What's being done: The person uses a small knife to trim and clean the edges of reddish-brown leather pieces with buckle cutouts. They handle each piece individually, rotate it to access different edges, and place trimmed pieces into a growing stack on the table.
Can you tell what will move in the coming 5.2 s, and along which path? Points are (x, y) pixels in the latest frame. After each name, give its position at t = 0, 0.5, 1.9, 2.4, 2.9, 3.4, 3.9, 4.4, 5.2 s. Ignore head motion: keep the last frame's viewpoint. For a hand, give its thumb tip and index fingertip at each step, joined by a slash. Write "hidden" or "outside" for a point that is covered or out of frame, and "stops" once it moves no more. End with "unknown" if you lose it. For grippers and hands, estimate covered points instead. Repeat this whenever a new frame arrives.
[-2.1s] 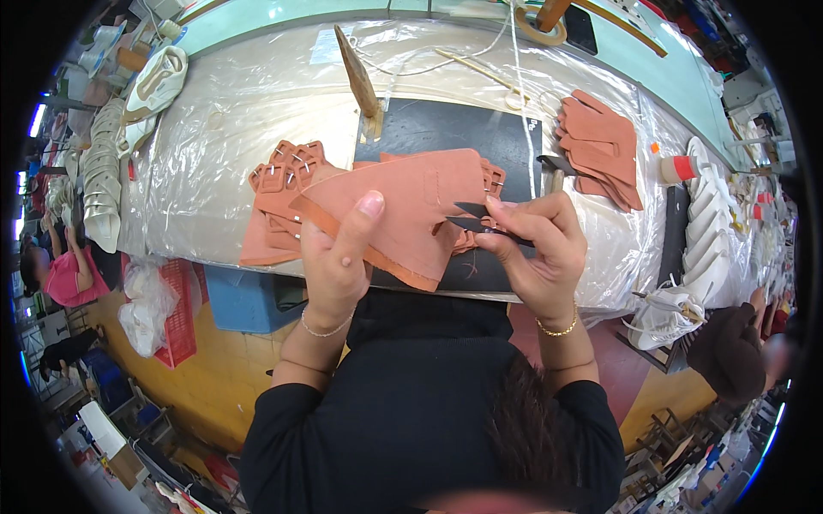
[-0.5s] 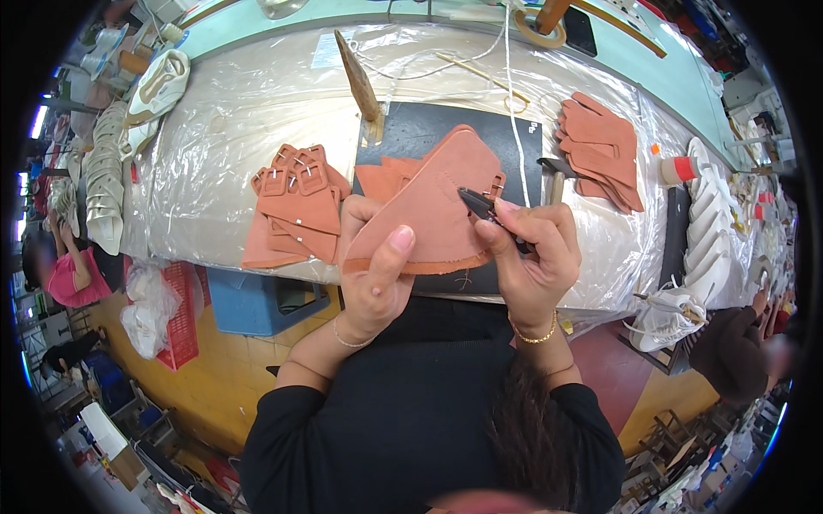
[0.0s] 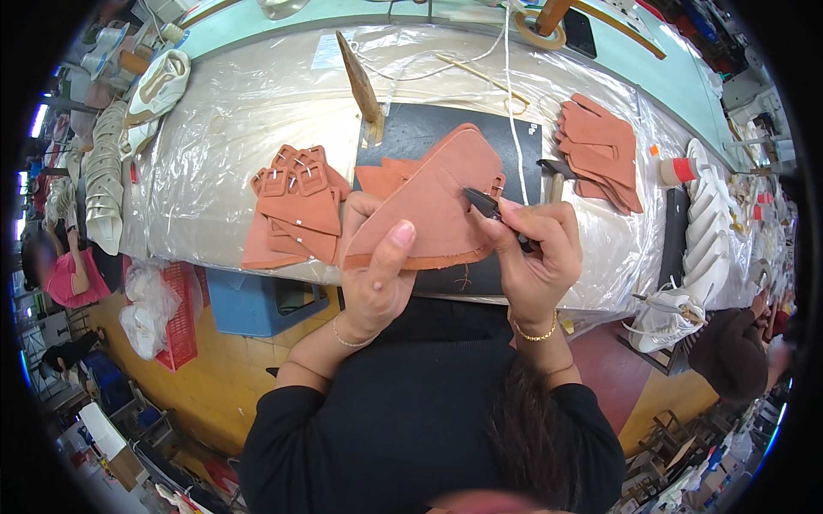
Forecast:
black thread snips: (496, 215) (497, 215) (477, 218) (479, 214) (490, 212) (518, 215) (517, 226) (516, 229) (522, 214)
reddish-brown leather piece with buckles: (431, 209) (429, 209) (389, 209) (390, 210) (393, 206) (401, 206) (391, 217) (385, 216) (293, 204)
left hand: (405, 224)/(389, 211) (403, 223)/(388, 210) (429, 237)/(413, 196) (438, 247)/(408, 192) (436, 241)/(410, 187) (416, 234)/(388, 175) (416, 252)/(378, 185) (404, 247)/(365, 185) (347, 197)/(349, 178)
right hand: (480, 223)/(499, 205) (480, 223)/(500, 205) (463, 234)/(488, 212) (469, 226)/(488, 214) (476, 224)/(497, 213) (501, 226)/(523, 215) (499, 243)/(526, 231) (497, 243)/(524, 229) (503, 224)/(524, 209)

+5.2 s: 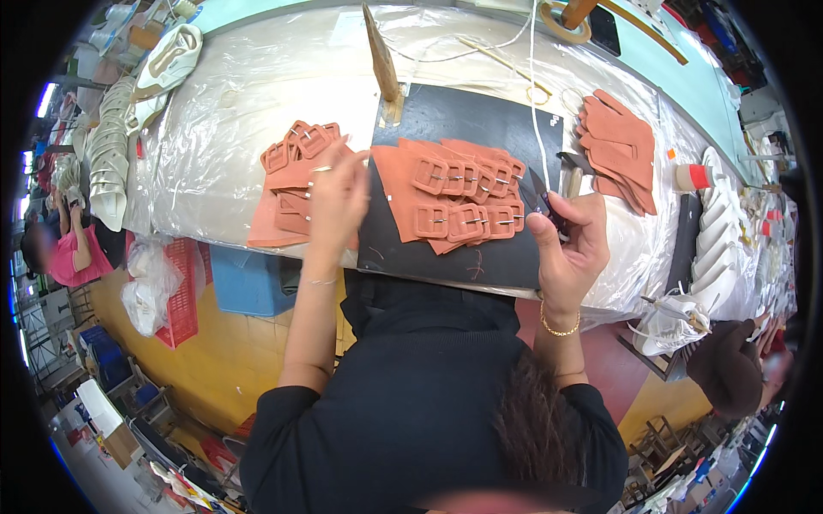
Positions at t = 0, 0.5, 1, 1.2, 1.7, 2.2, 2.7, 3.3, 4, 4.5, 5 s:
black thread snips: (545, 206) (490, 200) (440, 175) (439, 172) (441, 163) (440, 161) (439, 162) (445, 218) (438, 215) (431, 211) (451, 231)
left hand: (362, 177)/(364, 157) (415, 167)/(415, 150) (416, 167)/(414, 164) (417, 166)/(416, 163) (424, 155)/(423, 158) (429, 155)/(427, 156) (415, 145)/(419, 148) (424, 205)/(421, 204) (429, 204)/(424, 205) (432, 202)/(427, 205) (351, 198)/(379, 195)
right hand: (526, 214)/(547, 201) (483, 209)/(494, 190) (447, 186)/(456, 180) (446, 179)/(456, 175) (451, 162)/(458, 157) (458, 154)/(461, 154) (450, 162)/(459, 158) (458, 226)/(461, 215) (456, 224)/(460, 223) (451, 225)/(454, 222) (450, 243)/(445, 200)

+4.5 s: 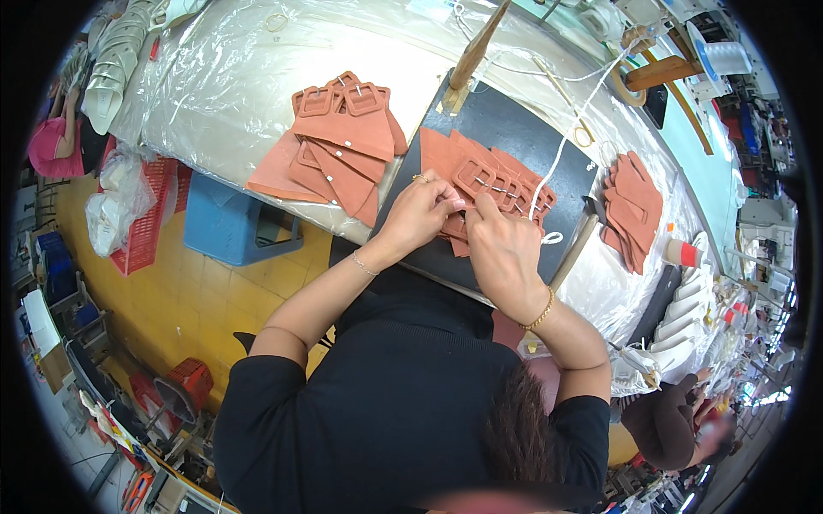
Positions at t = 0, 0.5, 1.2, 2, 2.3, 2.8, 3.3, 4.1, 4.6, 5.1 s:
black thread snips: (463, 212) (473, 237) (496, 230) (534, 219) (543, 219) (539, 219) (547, 219) (526, 230) (527, 237) (537, 236)
reddish-brown leather piece with buckles: (450, 172) (450, 172) (464, 232) (515, 214) (517, 223) (515, 224) (518, 223) (458, 197) (472, 202) (470, 204)
left hand: (459, 201)/(451, 202) (393, 174)/(415, 179) (489, 220)/(487, 187) (496, 198)/(507, 178) (500, 209)/(510, 187) (498, 207)/(509, 187) (502, 211)/(513, 187) (434, 141)/(469, 130) (483, 189)/(492, 146) (482, 186)/(491, 148)
right hand: (478, 232)/(482, 230) (467, 248)/(478, 206) (516, 216)/(525, 211) (519, 229)/(548, 213) (527, 227)/(553, 214) (526, 227)/(548, 217) (534, 226)/(555, 218) (516, 238)/(533, 226) (517, 244)/(535, 232) (527, 243)/(543, 234)

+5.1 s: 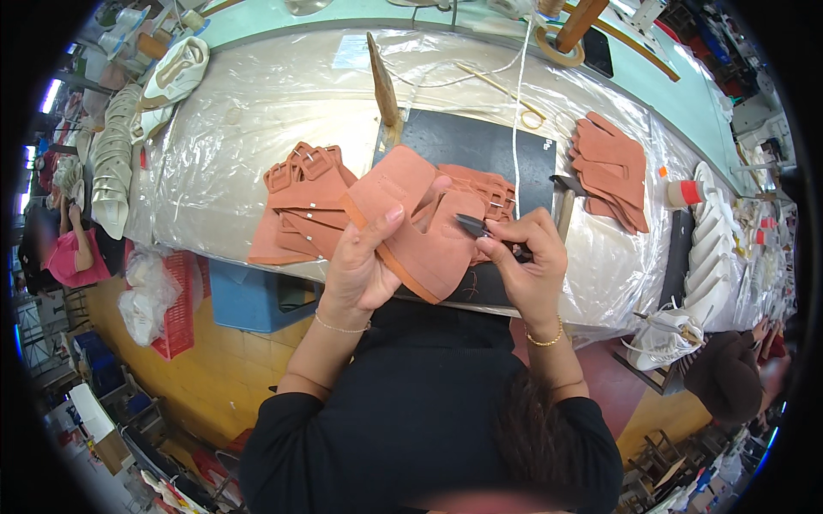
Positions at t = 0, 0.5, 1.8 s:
black thread snips: (486, 233) (519, 221) (455, 207)
reddish-brown leather piece with buckles: (415, 225) (391, 214) (305, 198)
left hand: (400, 206)/(415, 169) (344, 194)/(365, 159) (426, 198)/(425, 196)
right hand: (478, 242)/(490, 229) (507, 232)/(522, 216) (458, 216)/(468, 211)

